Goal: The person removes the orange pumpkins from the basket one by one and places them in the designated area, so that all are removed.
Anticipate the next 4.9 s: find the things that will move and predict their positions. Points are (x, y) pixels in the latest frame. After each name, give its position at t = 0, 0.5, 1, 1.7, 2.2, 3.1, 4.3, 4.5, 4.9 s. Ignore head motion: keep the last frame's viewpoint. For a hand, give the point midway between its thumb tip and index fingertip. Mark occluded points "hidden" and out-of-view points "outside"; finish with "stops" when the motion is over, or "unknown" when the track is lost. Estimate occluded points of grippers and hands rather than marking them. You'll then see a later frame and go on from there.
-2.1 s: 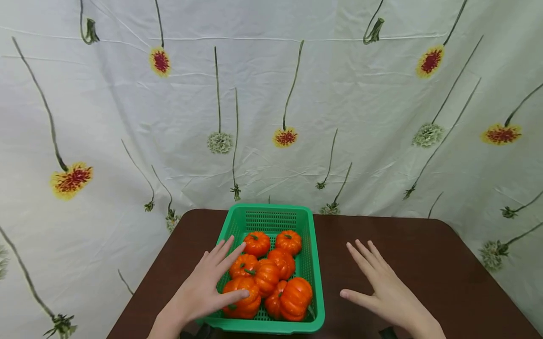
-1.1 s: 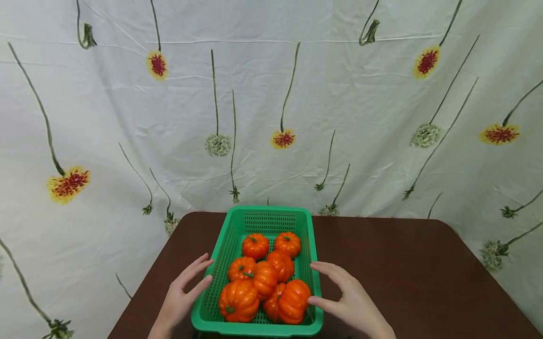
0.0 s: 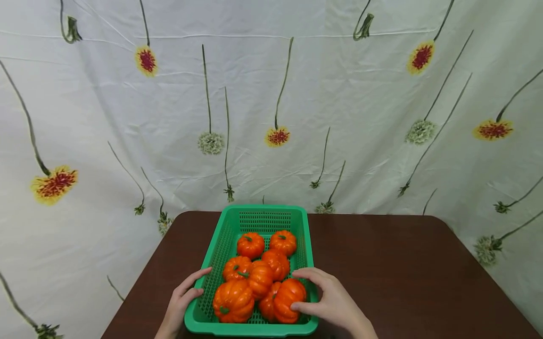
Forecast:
small orange pumpkin: (289, 300) (289, 300) (289, 300) (290, 294) (294, 280) (325, 249) (340, 253) stops
right hand: (281, 290) (281, 294) (280, 295) (278, 292) (285, 277) (317, 247) (336, 248) (338, 248) (340, 249)

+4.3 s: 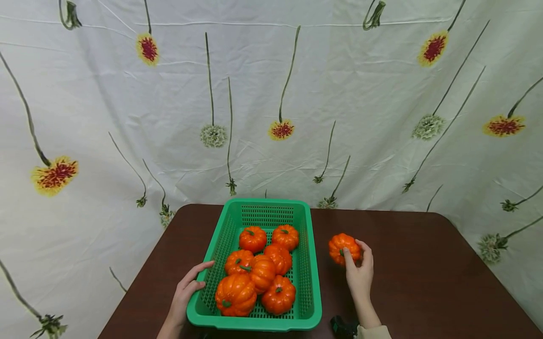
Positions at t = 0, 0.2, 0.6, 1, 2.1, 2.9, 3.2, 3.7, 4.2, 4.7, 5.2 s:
right hand: (339, 244) (340, 244) (343, 246) (344, 245) (339, 248) (343, 241) (339, 233) (330, 225) (301, 223) (272, 233) (255, 247)

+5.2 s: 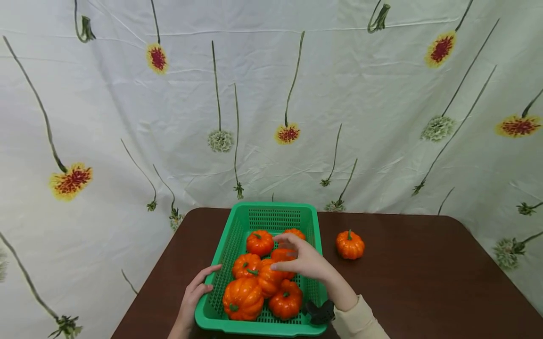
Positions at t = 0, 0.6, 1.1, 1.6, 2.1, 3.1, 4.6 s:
small orange pumpkin: (268, 277) (268, 277) (268, 277) (268, 277) (268, 267) (321, 227) (380, 239)
right hand: (262, 250) (257, 260) (256, 267) (258, 270) (261, 258) (321, 227) (377, 240)

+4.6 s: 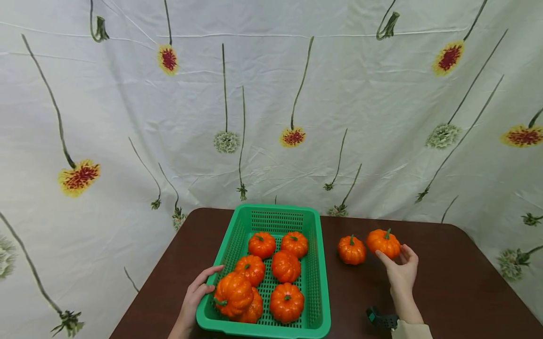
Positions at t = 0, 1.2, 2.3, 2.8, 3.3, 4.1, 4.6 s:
right hand: (379, 245) (376, 256) (369, 231) (339, 216) (288, 226) (245, 266) (240, 279)

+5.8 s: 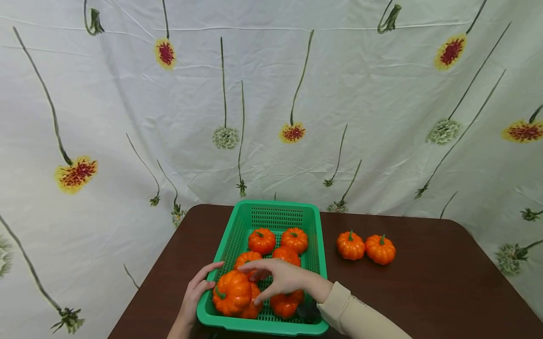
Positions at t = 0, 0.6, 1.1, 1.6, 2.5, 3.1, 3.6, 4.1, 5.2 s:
small orange pumpkin: (232, 293) (235, 295) (236, 295) (238, 296) (255, 267) (291, 240) (330, 227) (364, 224) (414, 237)
right hand: (236, 283) (237, 284) (237, 285) (237, 286) (258, 260) (292, 240) (330, 232) (364, 233) (408, 244)

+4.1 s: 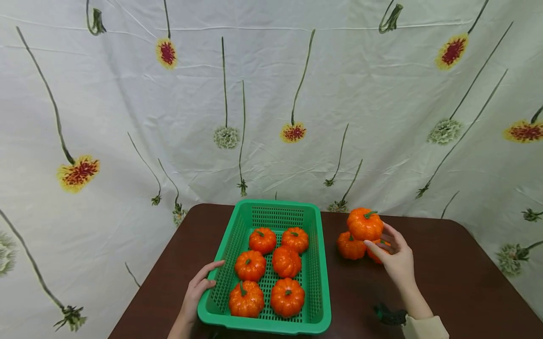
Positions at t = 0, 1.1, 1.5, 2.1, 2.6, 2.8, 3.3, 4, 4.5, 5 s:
small orange pumpkin: (365, 224) (414, 237) (414, 244) (412, 250) (411, 253) stops
right hand: (364, 232) (409, 244) (410, 250) (407, 257) (405, 259) (407, 259) (409, 244) (362, 221) (319, 231) (291, 251)

